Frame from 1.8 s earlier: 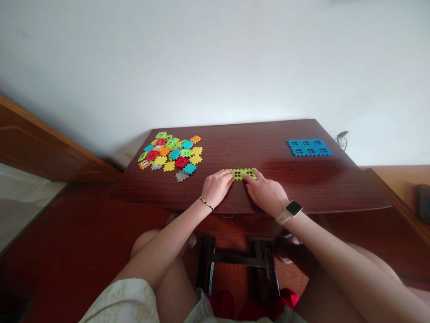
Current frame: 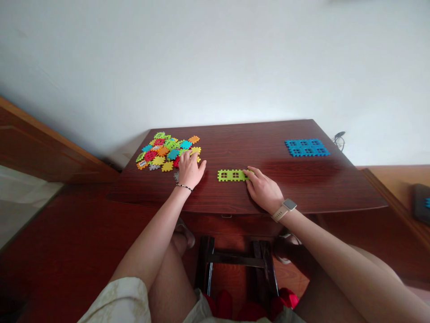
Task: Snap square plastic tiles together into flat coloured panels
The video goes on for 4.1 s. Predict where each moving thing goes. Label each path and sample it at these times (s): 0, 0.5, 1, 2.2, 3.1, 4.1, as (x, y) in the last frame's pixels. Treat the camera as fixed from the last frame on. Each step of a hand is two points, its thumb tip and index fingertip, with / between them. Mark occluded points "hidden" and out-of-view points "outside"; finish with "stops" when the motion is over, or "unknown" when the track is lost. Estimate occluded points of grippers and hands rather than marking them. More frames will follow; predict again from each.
single green window tile: (183, 153) (184, 153) (183, 152) (186, 152) (192, 156) (214, 170)
left hand: (204, 161)/(200, 154) (197, 161)/(192, 158) (197, 161)/(190, 159) (194, 162)/(193, 159) (194, 161)/(196, 159) (214, 164)/(217, 164)

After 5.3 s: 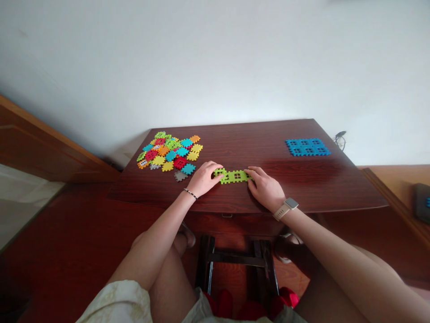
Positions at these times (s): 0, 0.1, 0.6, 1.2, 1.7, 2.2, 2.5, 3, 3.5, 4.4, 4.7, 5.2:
single green window tile: (220, 173) (220, 173) (222, 176) (225, 180) (225, 181) stops
left hand: (223, 175)/(224, 170) (223, 176)/(224, 169) (226, 182)/(227, 171) (228, 186)/(230, 175) (228, 188)/(230, 176) (224, 186)/(234, 178) (217, 183)/(234, 186) (222, 186)/(229, 192) (229, 190)/(234, 178) (225, 190)/(236, 179) stops

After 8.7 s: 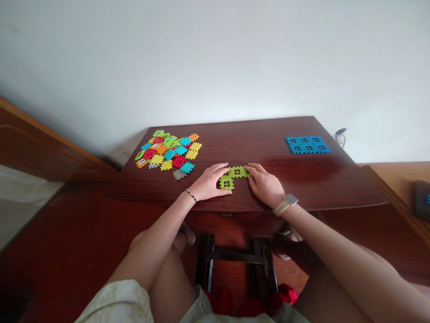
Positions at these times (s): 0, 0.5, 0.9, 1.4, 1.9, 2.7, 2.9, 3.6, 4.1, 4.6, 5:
left hand: (231, 193)/(233, 170) (231, 192)/(234, 170) (231, 191)/(233, 170) (232, 191)/(234, 172) (229, 180)/(232, 171) (229, 181)/(233, 169) (228, 180)/(234, 169) (227, 173)/(226, 162) (228, 179)/(227, 162) (228, 179)/(227, 163) (227, 174)/(227, 162)
right hand: (249, 176)/(245, 167) (250, 176)/(244, 167) (250, 176)/(245, 167) (250, 176)/(245, 167) (250, 176)/(245, 168) (250, 177)/(244, 166) (249, 177)/(244, 164) (255, 167)/(252, 164) stops

